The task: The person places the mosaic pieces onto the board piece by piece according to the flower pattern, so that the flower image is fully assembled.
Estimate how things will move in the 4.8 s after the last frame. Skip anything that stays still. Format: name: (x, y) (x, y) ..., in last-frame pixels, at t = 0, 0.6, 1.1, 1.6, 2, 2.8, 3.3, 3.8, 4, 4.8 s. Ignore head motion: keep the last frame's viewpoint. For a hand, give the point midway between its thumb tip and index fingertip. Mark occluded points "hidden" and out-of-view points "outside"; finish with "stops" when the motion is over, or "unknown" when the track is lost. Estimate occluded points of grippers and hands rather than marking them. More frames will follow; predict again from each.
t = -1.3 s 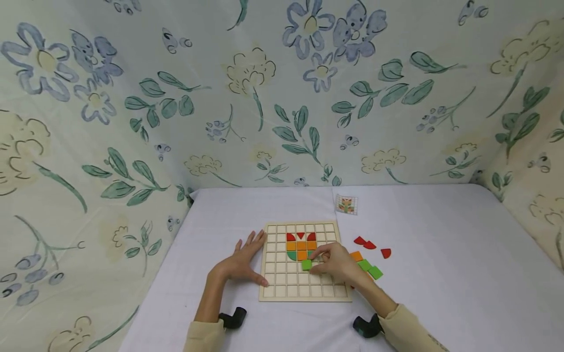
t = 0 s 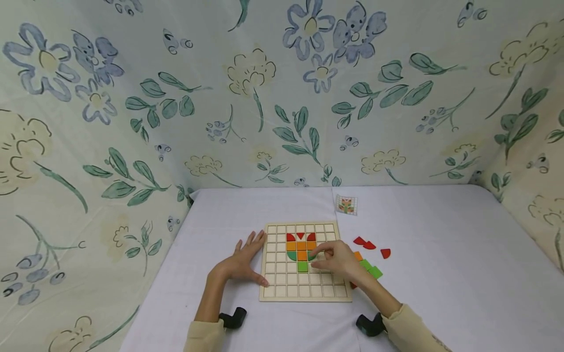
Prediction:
right hand: (316, 262) (362, 254) (374, 252) (378, 246) (378, 246) (376, 246) (375, 247) (378, 249) (376, 247) (374, 251)

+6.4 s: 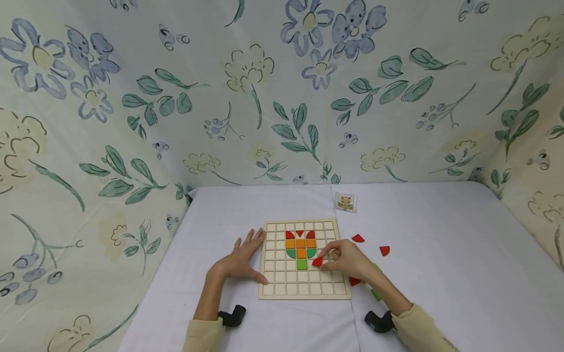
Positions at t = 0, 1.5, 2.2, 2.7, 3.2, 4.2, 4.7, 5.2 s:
green square tile: (376, 295) (376, 295) (376, 295) (376, 295) (379, 292) (374, 282) (350, 264) (327, 263)
right hand: (325, 265) (320, 266) (357, 259) (383, 274) (384, 288) (382, 284) (357, 267) (335, 266)

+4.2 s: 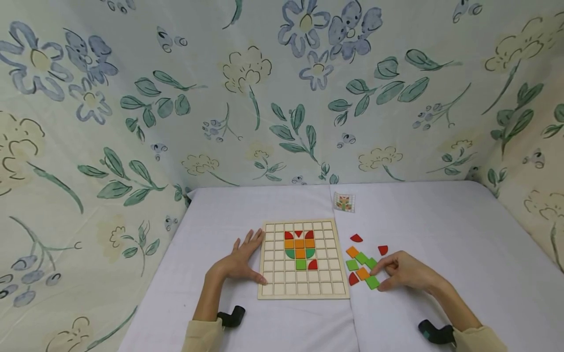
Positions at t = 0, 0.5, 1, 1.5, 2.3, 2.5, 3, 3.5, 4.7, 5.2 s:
green square tile: (373, 282) (348, 263) (326, 263) stops
right hand: (380, 283) (356, 266) (334, 266) (330, 264) (329, 266) (329, 266) (359, 248) (375, 256) (385, 252) (377, 252)

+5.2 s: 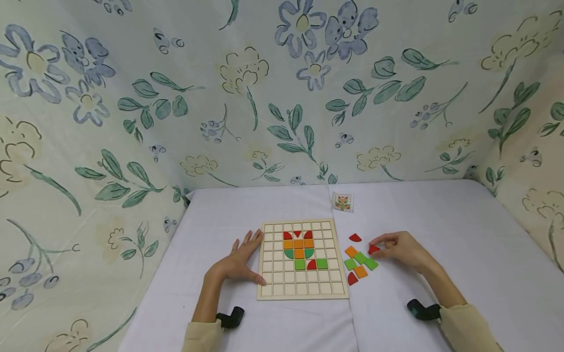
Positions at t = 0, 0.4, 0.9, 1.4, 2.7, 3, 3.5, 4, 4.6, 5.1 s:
red quarter-circle tile: (374, 249) (346, 260) (326, 271) stops
orange square tile: (360, 272) (360, 272) (360, 272) (360, 272) (360, 272) (360, 272) (360, 272) (360, 272) (361, 271) (347, 266)
right hand: (376, 251) (347, 262) (328, 275) (330, 275) (329, 275) (329, 276) (343, 261) (367, 267) (367, 274) (353, 269)

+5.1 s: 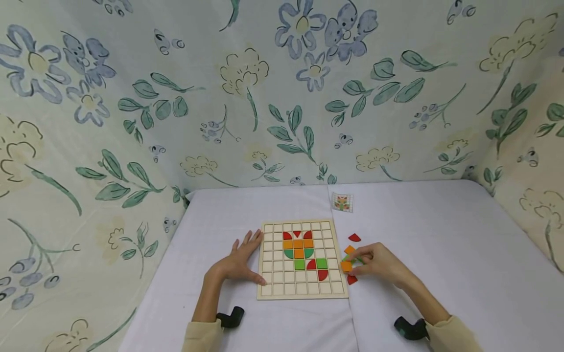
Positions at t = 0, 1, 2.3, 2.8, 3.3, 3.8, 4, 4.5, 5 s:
orange square tile: (346, 266) (313, 274) stops
right hand: (352, 269) (318, 277) (317, 278) (317, 277) (337, 264) (374, 260) (378, 265) stops

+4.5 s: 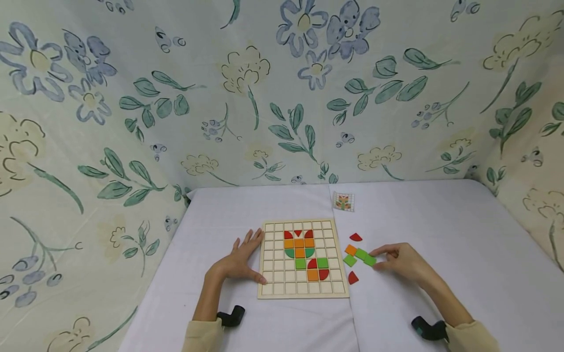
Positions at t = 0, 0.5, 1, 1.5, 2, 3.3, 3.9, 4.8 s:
green square tile: (369, 260) (370, 259) (353, 257) (310, 270) (303, 276) stops
right hand: (378, 264) (379, 264) (359, 259) (316, 273) (309, 279) (307, 277) (330, 266) (356, 261)

